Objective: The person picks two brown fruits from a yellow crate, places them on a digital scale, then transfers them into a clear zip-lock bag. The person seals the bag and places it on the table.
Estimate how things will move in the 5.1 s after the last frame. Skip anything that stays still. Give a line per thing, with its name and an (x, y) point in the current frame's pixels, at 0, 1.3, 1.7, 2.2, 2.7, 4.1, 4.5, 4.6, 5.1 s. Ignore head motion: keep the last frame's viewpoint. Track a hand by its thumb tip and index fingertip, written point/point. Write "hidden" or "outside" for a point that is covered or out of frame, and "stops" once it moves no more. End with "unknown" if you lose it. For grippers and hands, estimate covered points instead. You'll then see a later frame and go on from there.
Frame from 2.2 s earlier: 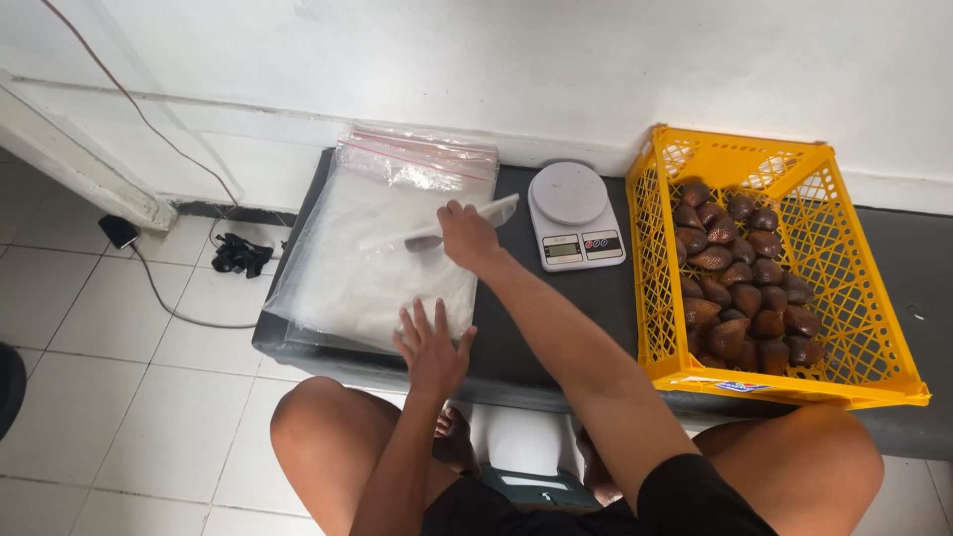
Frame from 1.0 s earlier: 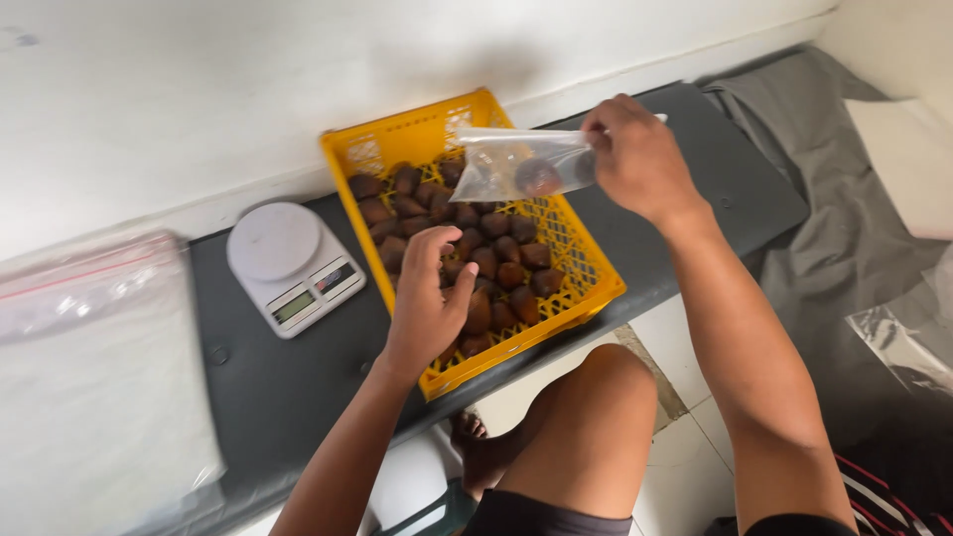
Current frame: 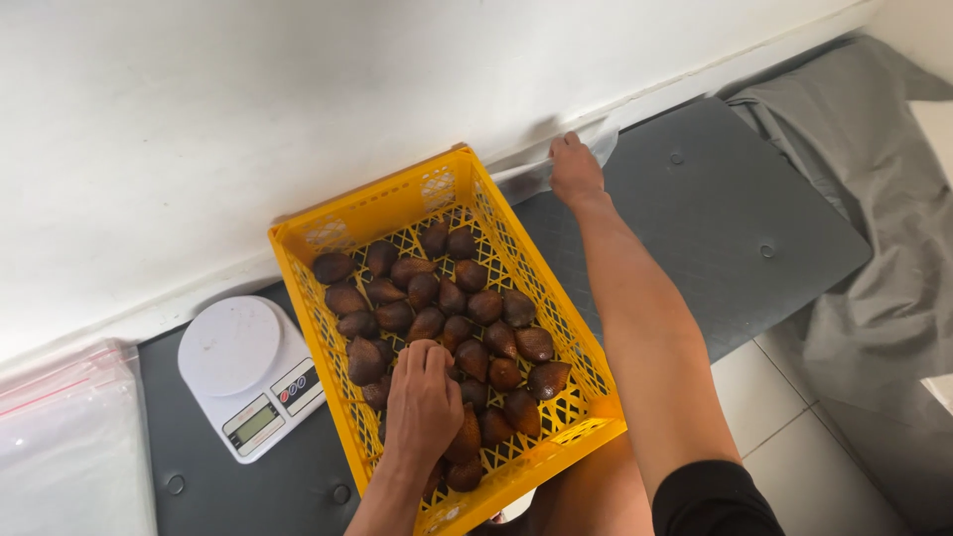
brown snake fruit: hidden hidden hidden hidden (373, 323) (209, 331) stops
left hand: (444, 375)/(448, 370) (407, 385)/(405, 380) (197, 501)/(197, 471) outside/(133, 526) (115, 506)/(118, 480) (91, 508)/(94, 487) (111, 509)/(120, 521) (115, 513)/(118, 508) (114, 531)/(112, 480)
right hand: (563, 168)/(553, 160) (309, 412)/(304, 384) (276, 321)/(274, 355) (344, 341)/(357, 329) (357, 351)/(362, 315) (223, 296)/(217, 279) (414, 258)/(407, 275) (433, 289)/(426, 270) (422, 322)/(424, 299)

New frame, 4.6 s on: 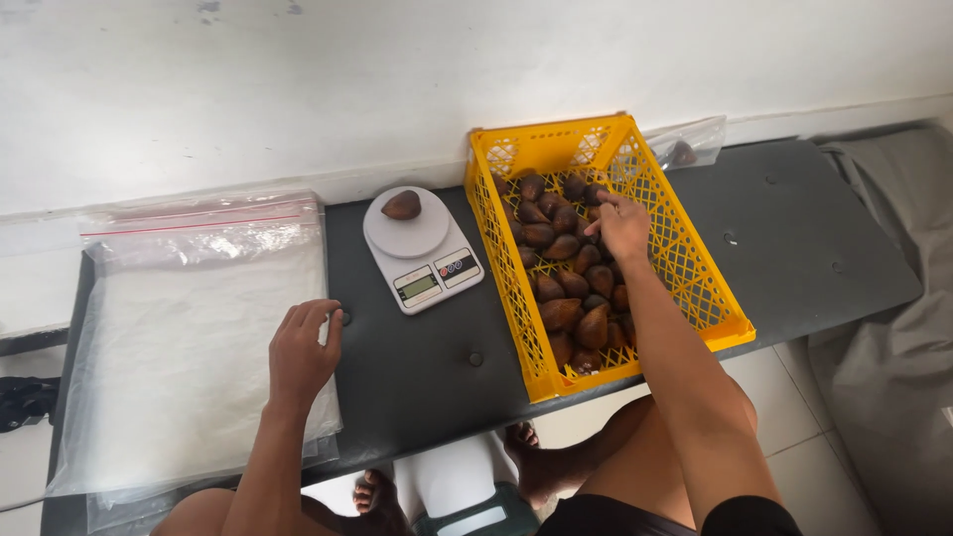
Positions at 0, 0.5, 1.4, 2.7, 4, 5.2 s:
brown snake fruit: hidden hidden (564, 216) (416, 228) stops
empty clear zip-lock bag: (201, 342) (201, 342) (201, 342) (201, 342) (201, 342) (96, 376)
left hand: (337, 311)/(338, 309) (321, 330)/(326, 291) (296, 310)/(295, 286) (314, 359)/(298, 340) (293, 395)/(281, 384) (32, 357)/(21, 330)
right hand: (604, 210)/(593, 199) (563, 247)/(564, 231) (557, 228)/(577, 202) (454, 216)/(461, 212) (464, 234)/(466, 236) (313, 481)/(300, 412)

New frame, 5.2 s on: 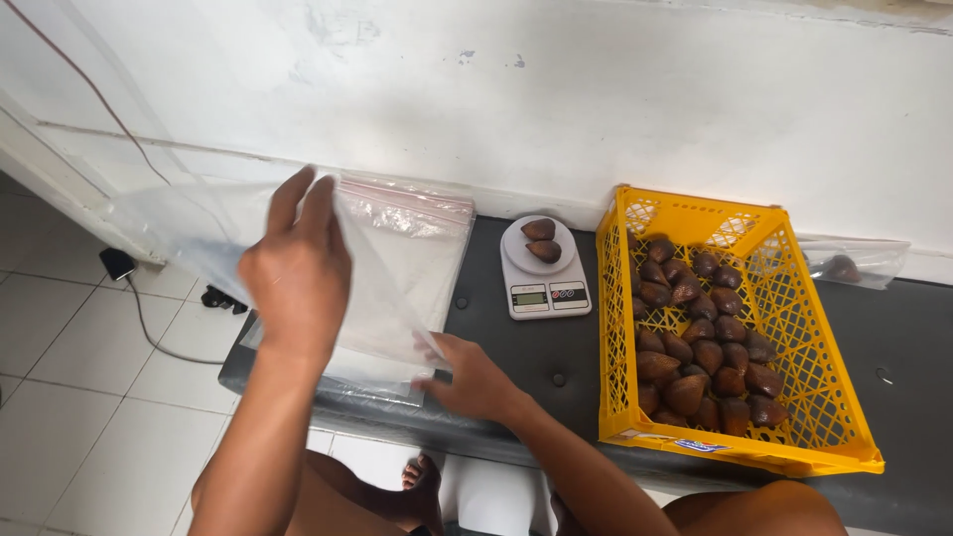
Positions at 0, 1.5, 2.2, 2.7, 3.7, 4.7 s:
empty clear zip-lock bag: (305, 261) (398, 272) (403, 268) stops
left hand: (323, 204)/(327, 186) (412, 343)/(418, 335) (369, 326)/(373, 317) (340, 336)/(328, 342) (346, 340)/(346, 334) (357, 340)/(357, 335)
right hand: (409, 386)/(416, 337) (451, 314)/(476, 312) (476, 326)/(476, 316) (496, 327)/(498, 326) (505, 324)/(502, 318) (483, 322)/(491, 308)

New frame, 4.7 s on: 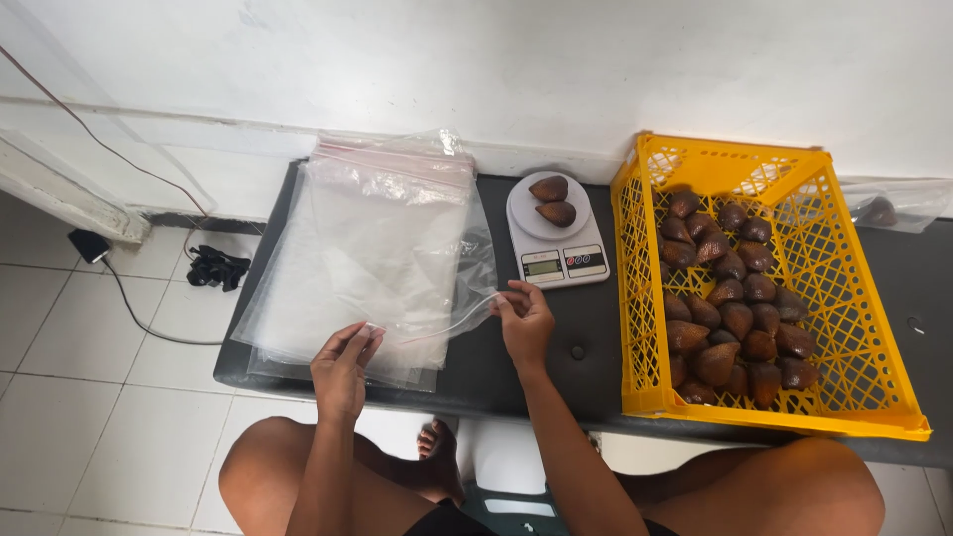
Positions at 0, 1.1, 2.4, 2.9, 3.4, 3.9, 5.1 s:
left hand: (366, 333)/(366, 326) (331, 346)/(328, 323) (336, 312)/(333, 325) (344, 312)/(330, 323) (350, 321)/(347, 317) (366, 328)/(361, 322) (350, 321)/(346, 315)
right hand: (500, 300)/(508, 285) (525, 300)/(518, 266) (525, 278)/(533, 280) (510, 291)/(528, 282) (528, 292)/(525, 281) (522, 294)/(521, 280) (530, 283)/(528, 277)

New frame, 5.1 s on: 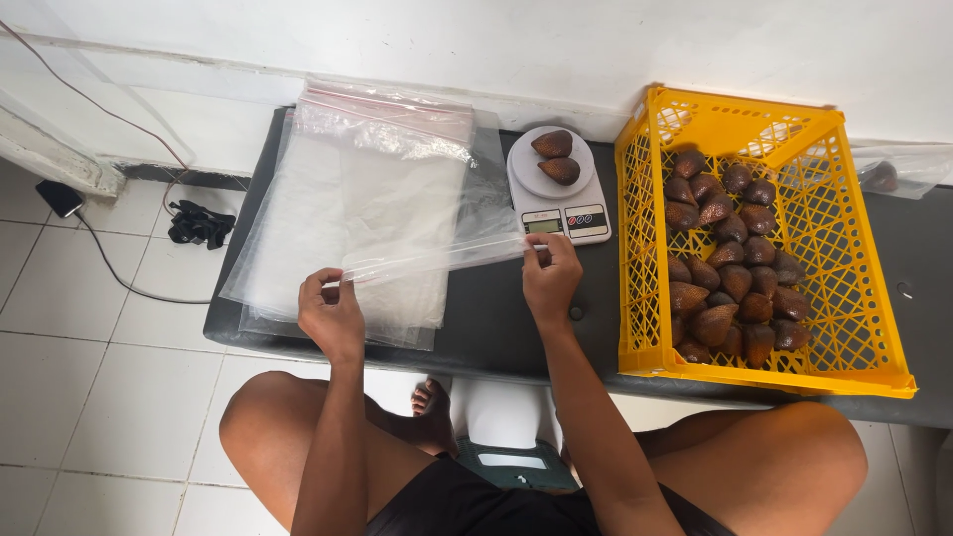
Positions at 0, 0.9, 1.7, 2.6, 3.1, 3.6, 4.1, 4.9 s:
empty clear zip-lock bag: (424, 201) (433, 231) (434, 222) (431, 207) (436, 209) (438, 212) (436, 232) (440, 224)
left hand: (344, 282)/(340, 275) (339, 293)/(345, 296) (348, 273)/(342, 282) (337, 276)/(336, 274) (363, 274)/(356, 264) (368, 277)/(363, 265) (365, 273)/(363, 291) (351, 274)/(346, 263)
right hand: (531, 246)/(529, 239) (538, 257)/(543, 242) (536, 242)/(531, 230) (535, 231)/(531, 222) (533, 238)/(533, 226) (540, 243)/(543, 230) (519, 240)/(513, 244) (544, 232)/(548, 231)

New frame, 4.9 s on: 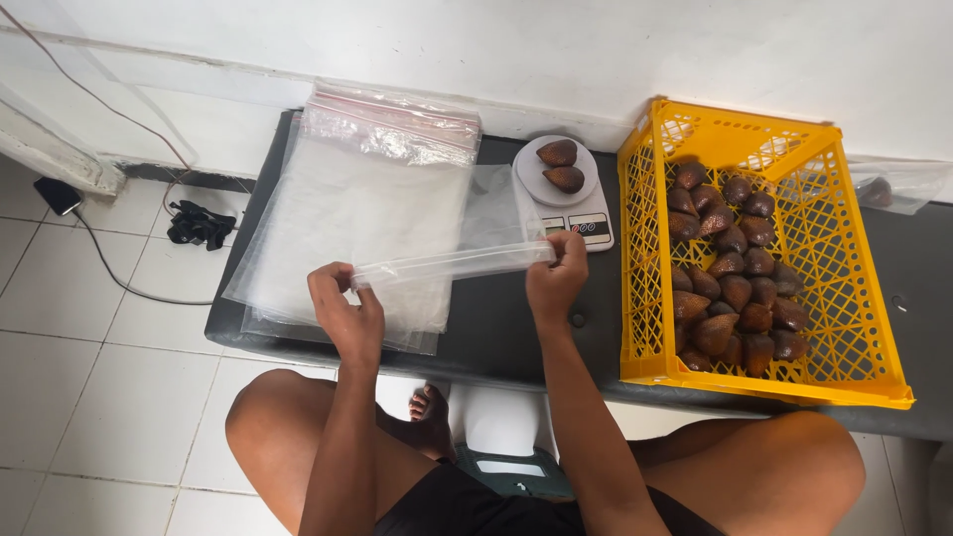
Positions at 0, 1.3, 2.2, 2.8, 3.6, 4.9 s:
empty clear zip-lock bag: (444, 231) (449, 246) (443, 237) (447, 227) (450, 256) (452, 224)
left hand: (354, 279)/(349, 268) (378, 281)/(377, 288) (353, 275)/(350, 262) (361, 268)/(350, 261) (377, 278)/(370, 291) (366, 266)/(357, 258)
right hand: (546, 241)/(550, 240) (538, 250)/(534, 246) (544, 251)/(540, 237) (537, 247)/(545, 236) (536, 258)/(528, 260) (544, 247)/(549, 231)

